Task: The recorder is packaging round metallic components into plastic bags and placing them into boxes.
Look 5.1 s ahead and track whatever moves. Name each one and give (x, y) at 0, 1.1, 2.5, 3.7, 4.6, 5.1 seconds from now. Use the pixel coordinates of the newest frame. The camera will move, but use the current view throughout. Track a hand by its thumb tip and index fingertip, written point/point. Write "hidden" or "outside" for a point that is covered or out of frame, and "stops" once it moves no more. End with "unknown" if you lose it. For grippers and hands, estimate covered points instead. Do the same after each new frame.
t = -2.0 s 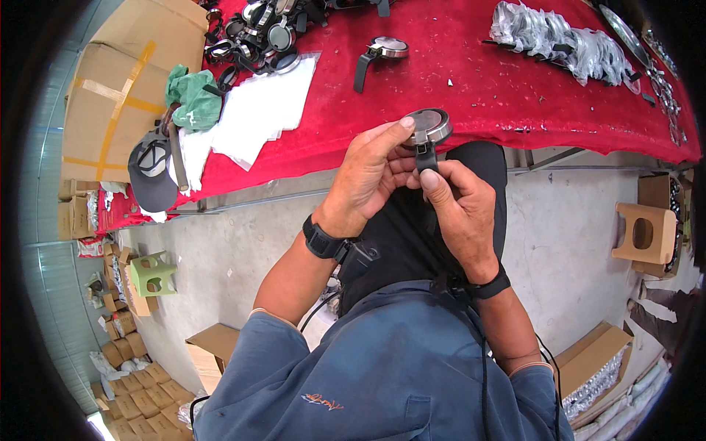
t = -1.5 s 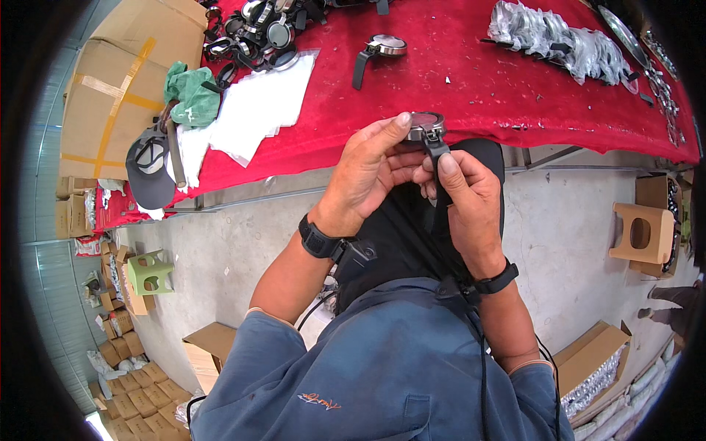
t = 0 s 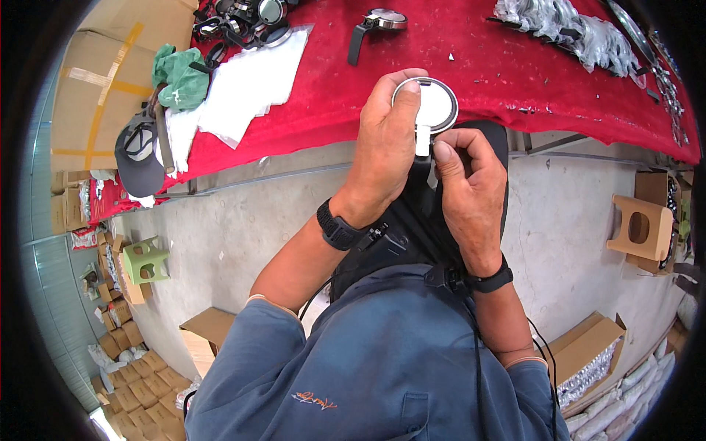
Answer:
round metal lid with black handle: (426, 110) (437, 115) (426, 73) (490, 69) (505, 66) (660, 82)
left hand: (412, 83)/(427, 74) (422, 86)/(436, 83) (414, 43)/(430, 41) (474, 43)/(485, 45) (498, 46)/(496, 44) (519, 41)/(506, 21)
right hand: (436, 143)/(436, 143) (452, 138)/(446, 144) (487, 122)/(483, 111) (497, 98)/(495, 116) (521, 78)/(498, 96) (661, 92)/(649, 90)

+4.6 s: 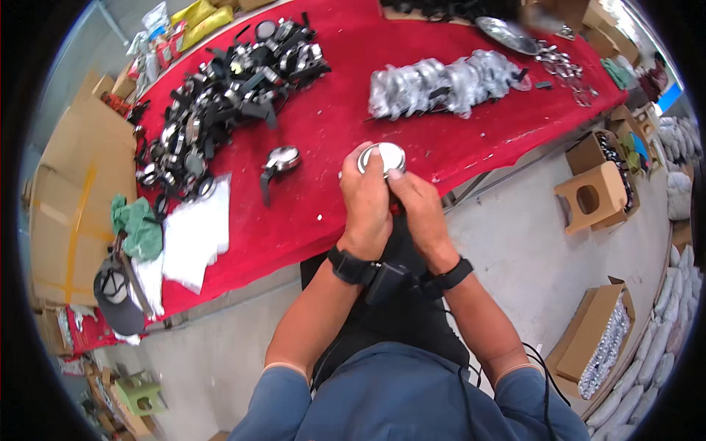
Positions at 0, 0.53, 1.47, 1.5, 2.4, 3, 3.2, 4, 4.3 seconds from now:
round metal lid with black handle: (383, 161) (533, 76) (521, 61) stops
round metal lid with black handle: (282, 160) (282, 160) (282, 160) (282, 160) (282, 160) (282, 160) (279, 159) (288, 174) (297, 167)
left hand: (371, 147)/(372, 142) (383, 139)/(372, 121) (351, 222)/(340, 207) (352, 220)/(341, 206) (363, 216)/(352, 193) (239, 193)/(233, 179) (273, 178)/(264, 155) (299, 196)/(292, 167) (300, 193)/(295, 169)
right hand: (394, 170)/(385, 189) (538, 83)/(527, 90) (538, 55)/(536, 62) (539, 56)/(537, 63) (396, 158)/(381, 166) (290, 175)/(294, 177) (301, 187)/(302, 185) (302, 164)/(299, 186) (303, 178)/(306, 179)

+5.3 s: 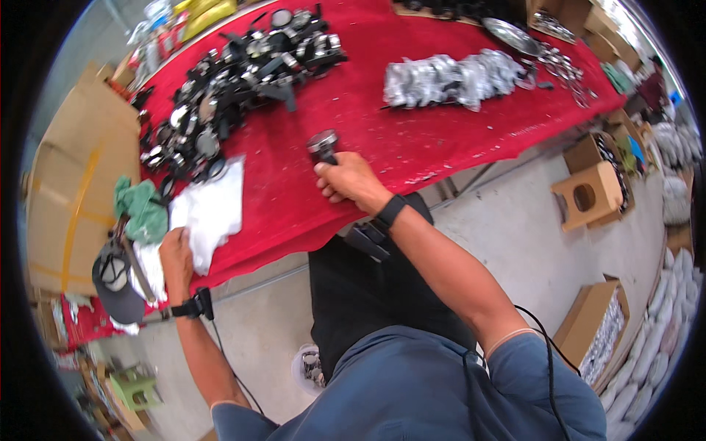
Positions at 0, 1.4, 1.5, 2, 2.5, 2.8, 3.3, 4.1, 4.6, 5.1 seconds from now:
round metal lid with black handle: (323, 146) (362, 134) (355, 130) (354, 109) (370, 146) (359, 157) (347, 151) (362, 74) (386, 84) (386, 84)
clear plastic bag: hidden (316, 174) (311, 171) (316, 160) (327, 157) (341, 162) (347, 154) (365, 75) (383, 86) (383, 86)
clear plastic bag: hidden (269, 177) (284, 144) (284, 144) (284, 144) (284, 144) (284, 144) (284, 144) (284, 144) (274, 157)
left hand: (184, 231)/(184, 231) (308, 176)/(310, 177) (305, 171)/(308, 173) (313, 156)/(307, 163) (317, 134)/(310, 132) (338, 143)/(341, 144) (350, 177)/(354, 174) (361, 98)/(359, 93) (348, 119)/(341, 103) (286, 186)/(274, 180)
right hand: (318, 162)/(322, 176) (342, 169)/(346, 170) (338, 166)/(341, 167) (339, 141)/(340, 145) (406, 166)/(394, 191) (391, 172)/(381, 194) (351, 186)/(357, 175) (387, 161)/(391, 142) (394, 163)/(392, 149) (360, 134)/(363, 123)

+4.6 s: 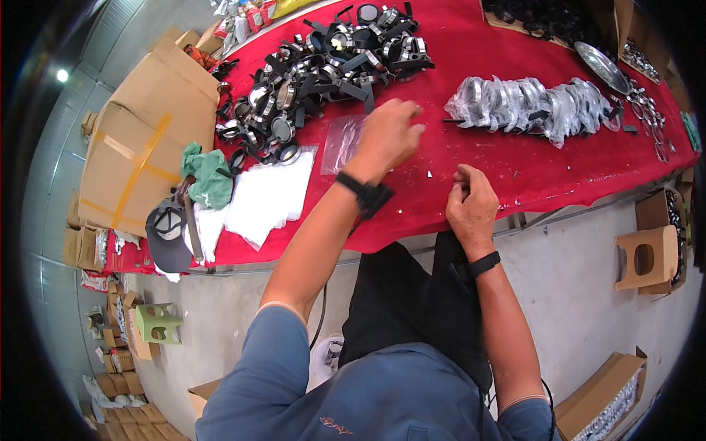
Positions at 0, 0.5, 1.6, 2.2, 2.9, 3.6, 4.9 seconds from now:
clear plastic bag: (343, 143) (339, 157) (346, 170) (358, 176) (374, 181) (391, 205) (403, 157)
round metal lid with black handle: hidden hidden (363, 76) (402, 126) (397, 143) (413, 230) (402, 156)
left hand: (421, 129)/(416, 111) (348, 187)/(337, 178) (321, 178)/(315, 175) (329, 174)/(317, 184) (365, 202)/(358, 189) (378, 183)/(374, 191) (417, 201)/(398, 199)
right hand: (461, 184)/(461, 169) (431, 147)/(436, 136) (355, 85)/(370, 80) (393, 148)/(405, 159) (373, 195)/(378, 190) (421, 260)/(417, 260) (407, 209)/(411, 197)

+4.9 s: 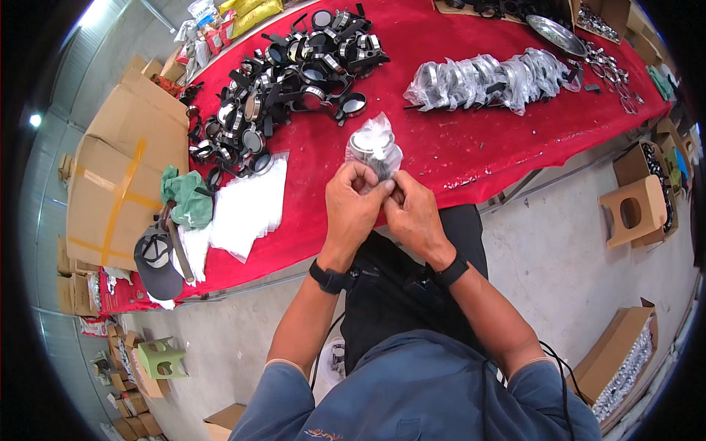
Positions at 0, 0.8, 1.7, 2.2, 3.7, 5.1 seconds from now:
clear plastic bag: (374, 147) (405, 89) stops
round metal lid with black handle: (373, 146) (409, 87) stops
round metal lid with black handle: (313, 98) (313, 98) (352, 170) (358, 194) (386, 131) (393, 151)
clear plastic bag: hidden hidden hidden hidden (358, 172) (367, 186)
left hand: (393, 186)/(375, 186) (386, 101)/(383, 91) (326, 179)/(338, 178) (240, 226)/(232, 220) (211, 200)/(207, 195) (375, 217)/(360, 222)
right hand: (384, 195)/(387, 184) (429, 176)/(430, 164) (362, 210)/(364, 193) (359, 238)/(355, 237) (374, 150)/(374, 150) (372, 191)/(375, 181)

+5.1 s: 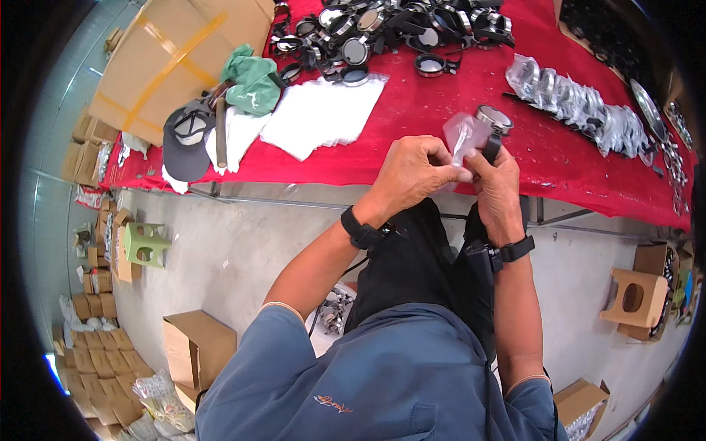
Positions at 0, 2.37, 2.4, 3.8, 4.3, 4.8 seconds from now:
round metal lid with black handle: (494, 122) (537, 121) (543, 121) (446, 162) (468, 131) (463, 109)
clear plastic bag: (463, 141) (443, 177) (438, 173) (446, 139) (465, 137) (462, 115)
left hand: (462, 173)/(443, 171) (422, 163)/(417, 165) (418, 159)/(412, 160) (457, 153)/(456, 144) (457, 185)/(465, 173) (470, 152)/(456, 137)
right hand: (466, 148)/(469, 141) (514, 161)/(512, 154) (519, 155)/(519, 151) (437, 201)/(449, 210) (451, 170)/(450, 168) (451, 165)/(458, 150)

